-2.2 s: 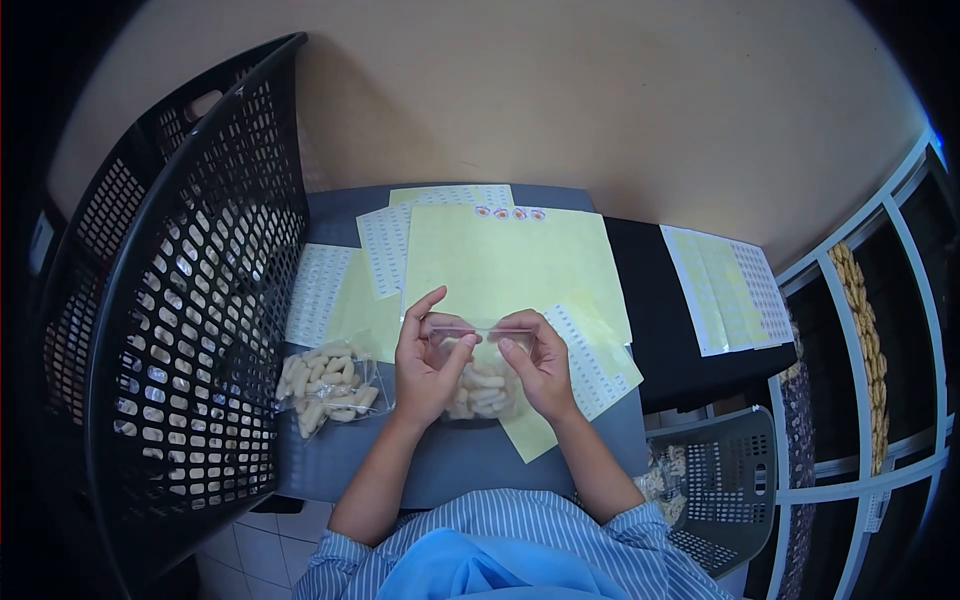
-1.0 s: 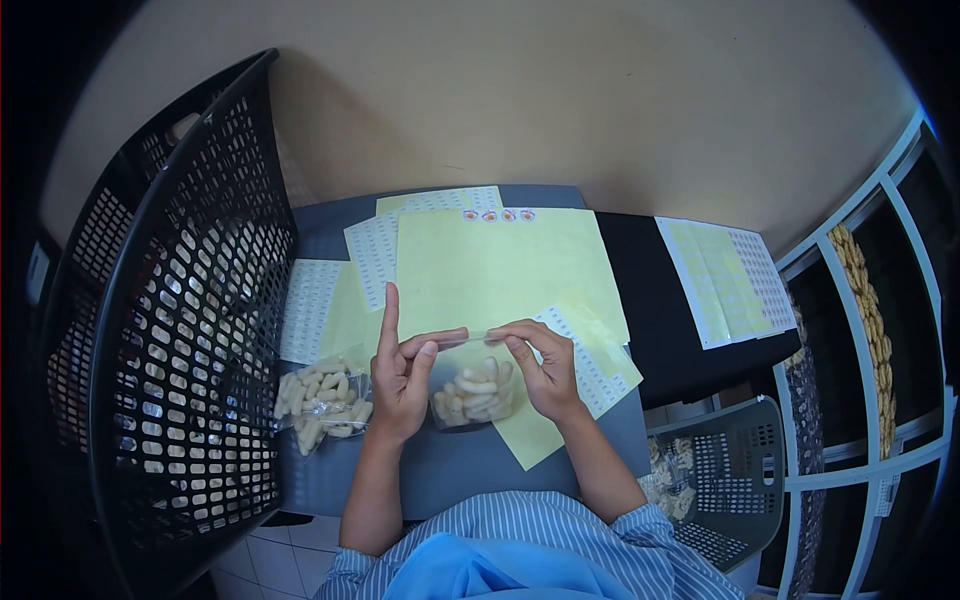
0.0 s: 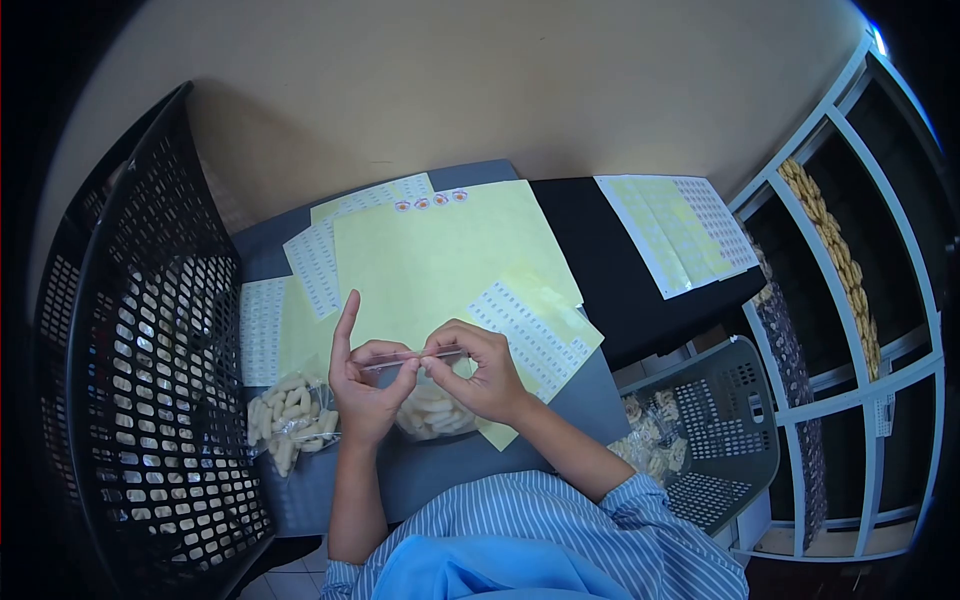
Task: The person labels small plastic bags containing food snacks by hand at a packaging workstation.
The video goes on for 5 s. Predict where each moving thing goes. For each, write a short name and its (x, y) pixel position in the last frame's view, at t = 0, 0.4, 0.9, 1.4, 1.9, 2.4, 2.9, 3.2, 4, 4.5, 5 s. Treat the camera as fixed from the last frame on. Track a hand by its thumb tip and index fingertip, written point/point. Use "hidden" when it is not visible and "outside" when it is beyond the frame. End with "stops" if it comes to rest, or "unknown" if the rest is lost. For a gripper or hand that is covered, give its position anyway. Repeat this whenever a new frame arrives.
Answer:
clear zip bag of pale snack sticks: (435, 400) (474, 382) (501, 414) (507, 425) (497, 415) (465, 391) (447, 363) (435, 347) (432, 334) (435, 335) (424, 348)
yellow sheet of small white labels: (528, 345) (528, 345) (528, 345) (533, 359) (535, 358) (520, 352) (513, 367) stops
small white label: hidden hidden hidden hidden hidden (590, 336) (428, 328) (396, 327) (389, 333) (390, 339) (367, 338)
left hand: (413, 360)/(348, 296) (459, 364)/(459, 352) (495, 391)/(497, 382) (509, 398)/(509, 391) (493, 387)/(494, 381) (456, 362)/(456, 359) (416, 338)/(422, 311) (393, 340)/(405, 310) (389, 339)/(401, 305) (387, 344)/(399, 312) (372, 332)/(385, 313)
right hand: (428, 361)/(428, 355) (521, 340)/(532, 316) (598, 343)/(604, 333) (596, 341)/(602, 332) (599, 340)/(605, 337) (595, 337)/(598, 339) (441, 329)/(444, 321) (404, 331)/(408, 322) (398, 334)/(403, 330) (399, 335)/(418, 309) (465, 283)/(476, 265)

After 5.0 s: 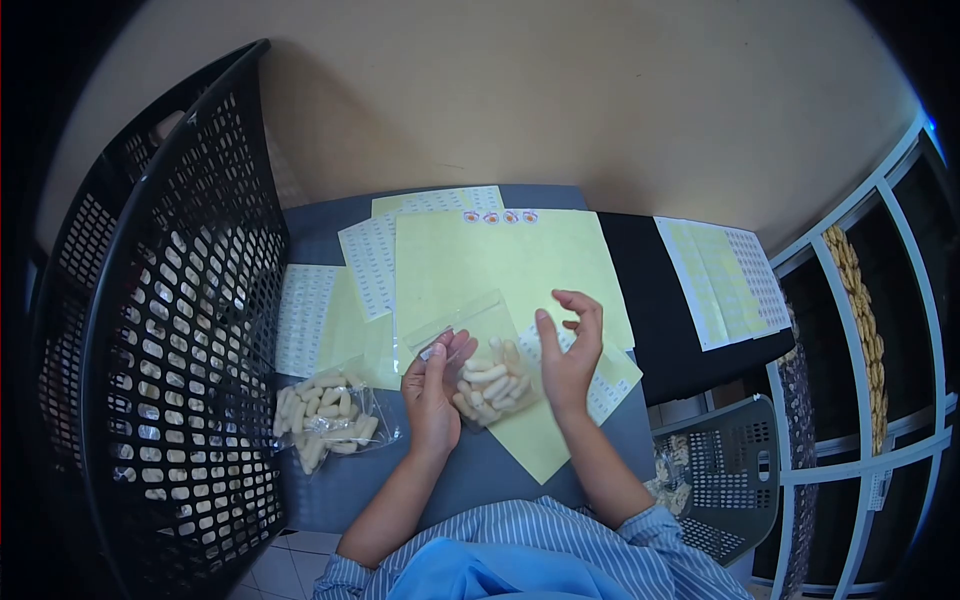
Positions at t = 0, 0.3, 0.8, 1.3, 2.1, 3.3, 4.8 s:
clear zip bag of pale snack sticks: (480, 369) (493, 382) (497, 382) (497, 382) (497, 382) (497, 382) (496, 346)
small white label: (427, 352) (450, 342) hidden hidden hidden hidden (469, 296)
round red and white logo sticker: (530, 217) (530, 217) (530, 217) (528, 218) (530, 221) (569, 222) (513, 353)
left hand: (435, 348)/(450, 330) (440, 347)/(464, 329) (508, 279)/(492, 242) (519, 251)/(514, 216) (518, 251)/(512, 218) (522, 227)/(511, 178) (508, 370)/(494, 339)
right hand: (541, 316)/(555, 300) (548, 244)/(551, 231) (537, 217)/(537, 207) (537, 214)/(536, 210) (539, 219)/(539, 214) (547, 291)/(573, 235) (525, 348)/(529, 342)

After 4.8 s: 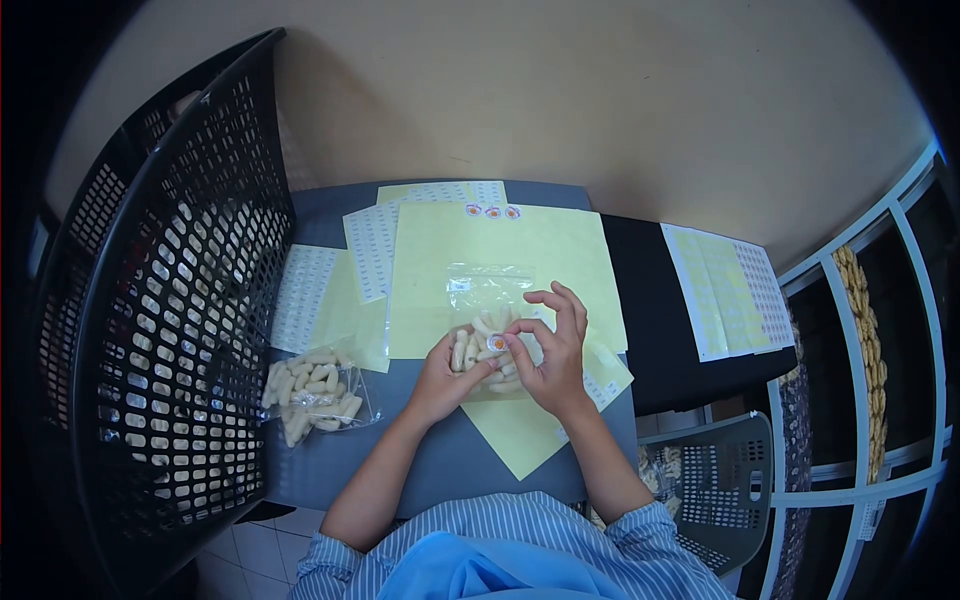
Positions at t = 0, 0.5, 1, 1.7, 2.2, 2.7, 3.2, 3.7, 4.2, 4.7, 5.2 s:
clear zip bag of pale snack sticks: (486, 337) (487, 338) (489, 338) (494, 342) (495, 343) (494, 342) (718, 399) (646, 494) hidden hidden hidden
clear zip bag of pale snack sticks: (315, 388) (315, 388) (315, 388) (315, 388) (315, 388) (315, 388) (315, 388) (329, 386) (405, 332) (436, 367) (435, 389)
right hand: (510, 339)/(514, 333) (506, 340)/(510, 336) (500, 344)/(507, 334) (498, 341)/(532, 283) (507, 336)/(542, 279) (498, 356)/(541, 273) (719, 407)/(762, 408) (668, 487)/(706, 471) (662, 379)/(689, 356) (454, 322)/(457, 319) (448, 352)/(453, 340)

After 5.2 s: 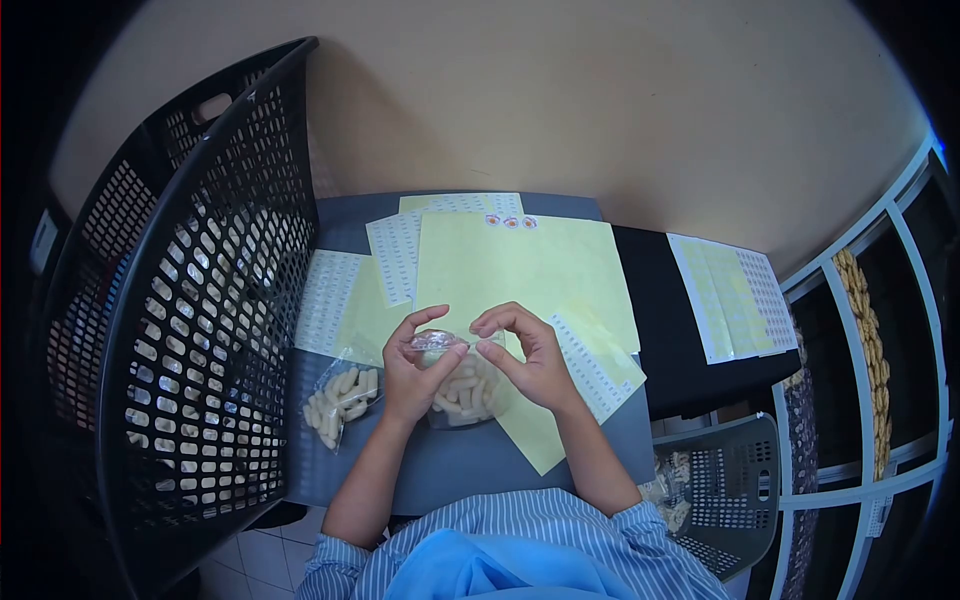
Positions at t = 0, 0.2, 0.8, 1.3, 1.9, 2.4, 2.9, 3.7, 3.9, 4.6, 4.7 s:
clear zip bag of pale snack sticks: (463, 384) (465, 381) (463, 418) (449, 400) (464, 380) (463, 386) (462, 386) (457, 380) (459, 378) (464, 369) (465, 368)
left hand: (460, 349)/(439, 306) (463, 348)/(430, 293) (465, 363)/(454, 312) (432, 333)/(467, 343) (461, 346)/(443, 318) (460, 351)/(424, 301) (458, 350)/(413, 298) (453, 346)/(390, 288) (447, 345)/(387, 286) (426, 335)/(359, 281) (424, 330)/(354, 277)
right hand: (480, 346)/(484, 336) (482, 336)/(482, 330) (478, 365)/(457, 337) (487, 352)/(484, 331) (475, 345)/(483, 325) (471, 347)/(481, 326) (468, 346)/(480, 328) (475, 341)/(490, 305) (476, 339)/(489, 303) (494, 325)/(510, 301) (496, 324)/(512, 300)

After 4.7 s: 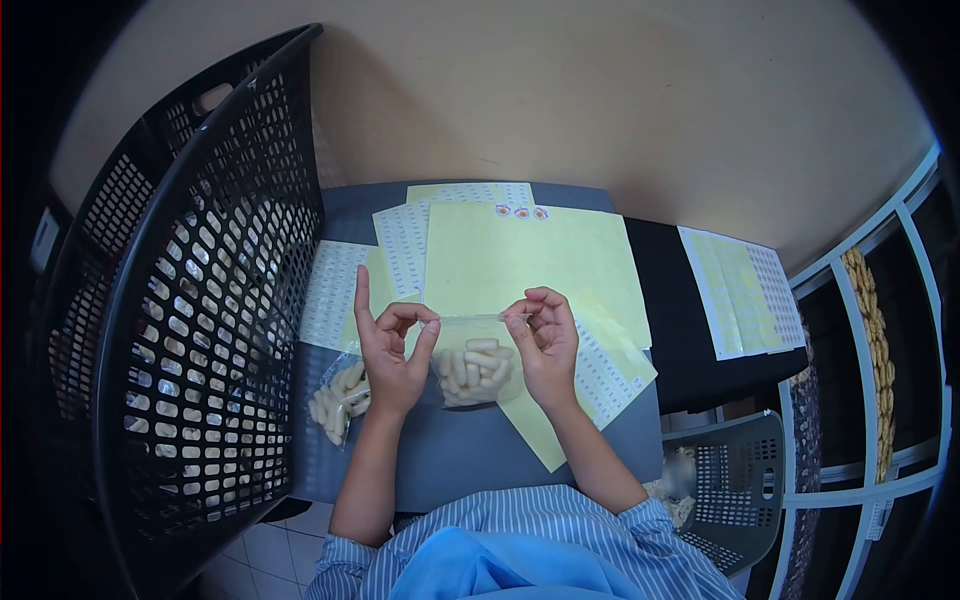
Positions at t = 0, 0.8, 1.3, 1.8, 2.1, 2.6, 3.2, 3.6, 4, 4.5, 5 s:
clear zip bag of pale snack sticks: (475, 363) (468, 365) (468, 369) (465, 374) (465, 376) (500, 391) stops
left hand: (433, 324)/(361, 270) (439, 325)/(383, 270) (443, 330)/(381, 266) (439, 328)/(384, 270) (440, 327)/(388, 269) (472, 324)/(456, 281) (530, 240)/(525, 208) stops
right hand: (508, 318)/(525, 293) (473, 330)/(473, 329) (465, 329)/(465, 329) (457, 329)/(457, 328) (457, 326)/(459, 323) (541, 234)/(543, 224) (546, 214)/(547, 211) (547, 213)/(546, 211) (546, 218)/(546, 216) (547, 223)/(547, 219) (552, 217)/(554, 215)

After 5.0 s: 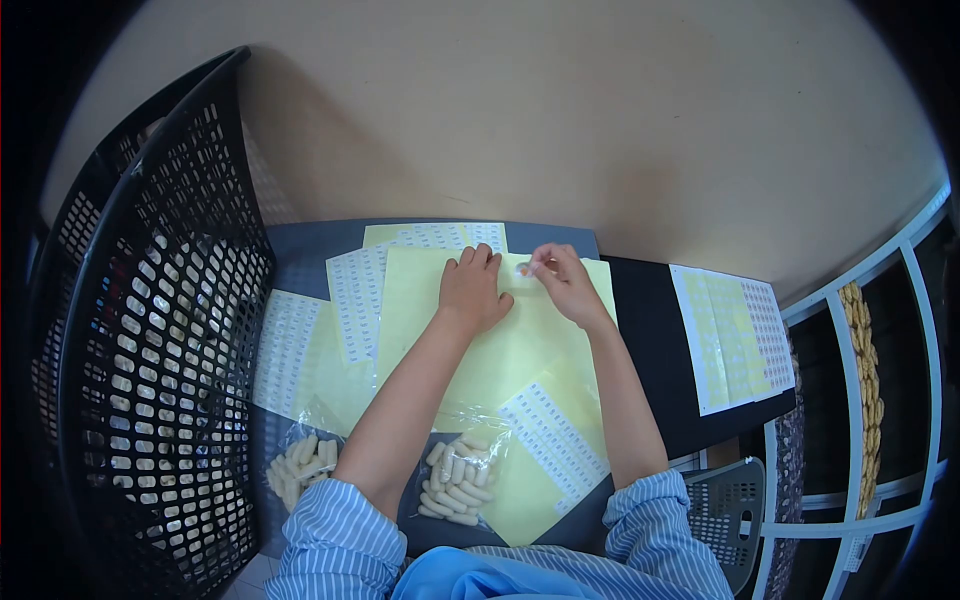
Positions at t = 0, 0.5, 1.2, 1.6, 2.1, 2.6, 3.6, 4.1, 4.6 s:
clear zip bag of pale snack sticks: (459, 471) (459, 471) (480, 413) (474, 406) (473, 411) (480, 418) stops
round red and white logo sticker: (523, 268) (554, 341) (561, 371) (482, 442) (477, 441) (486, 450) (486, 450) (481, 447) (475, 441)
left hand: (501, 296)/(492, 259) (479, 330)/(456, 256) (484, 453)/(475, 412) (486, 459)/(470, 403) (486, 463)/(471, 406) (487, 472)/(482, 417) (482, 451)/(480, 416) (479, 456)/(478, 418) (466, 437)/(473, 411)
right hand: (526, 273)/(529, 269) (517, 424)/(564, 352) (552, 404)/(569, 380) (495, 439)/(500, 434) (490, 441)/(496, 435) (497, 446)/(501, 441) (493, 454)/(500, 438) (488, 431)/(498, 411) (484, 446)/(495, 388)

